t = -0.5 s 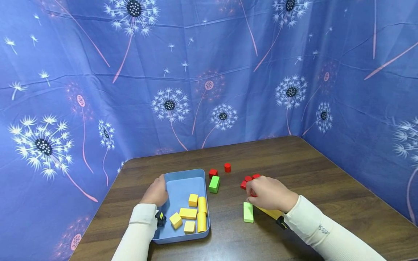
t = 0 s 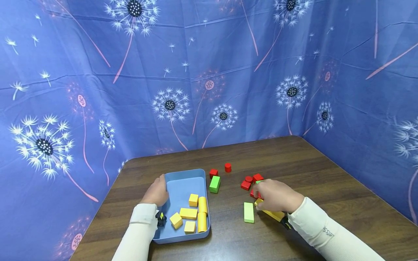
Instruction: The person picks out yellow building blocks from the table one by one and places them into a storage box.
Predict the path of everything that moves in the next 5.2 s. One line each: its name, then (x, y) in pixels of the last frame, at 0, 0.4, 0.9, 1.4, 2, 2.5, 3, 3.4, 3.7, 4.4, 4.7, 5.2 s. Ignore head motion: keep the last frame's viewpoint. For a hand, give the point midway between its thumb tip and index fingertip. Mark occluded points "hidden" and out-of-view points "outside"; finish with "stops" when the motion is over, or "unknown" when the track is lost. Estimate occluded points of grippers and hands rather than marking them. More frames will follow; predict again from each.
long yellow rectangular block: (270, 212) (269, 210) (263, 206) (254, 196) (243, 191) (231, 185) (229, 183) (222, 179) (215, 179) (205, 183) (202, 185) (194, 188)
right hand: (265, 205) (267, 208) (267, 206) (258, 199) (249, 195) (234, 188) (232, 191) (227, 186) (220, 181) (208, 186) (205, 187) (200, 189)

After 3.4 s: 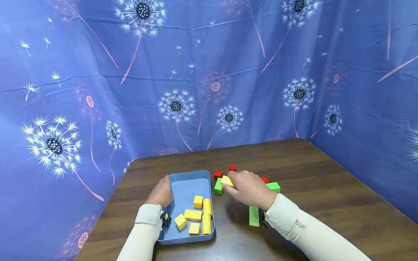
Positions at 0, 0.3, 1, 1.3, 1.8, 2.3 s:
long yellow rectangular block: (228, 181) (220, 181) (211, 185) (208, 187) (199, 190) (194, 194)
right hand: (232, 188) (225, 183) (214, 188) (211, 189) (205, 190) (200, 195)

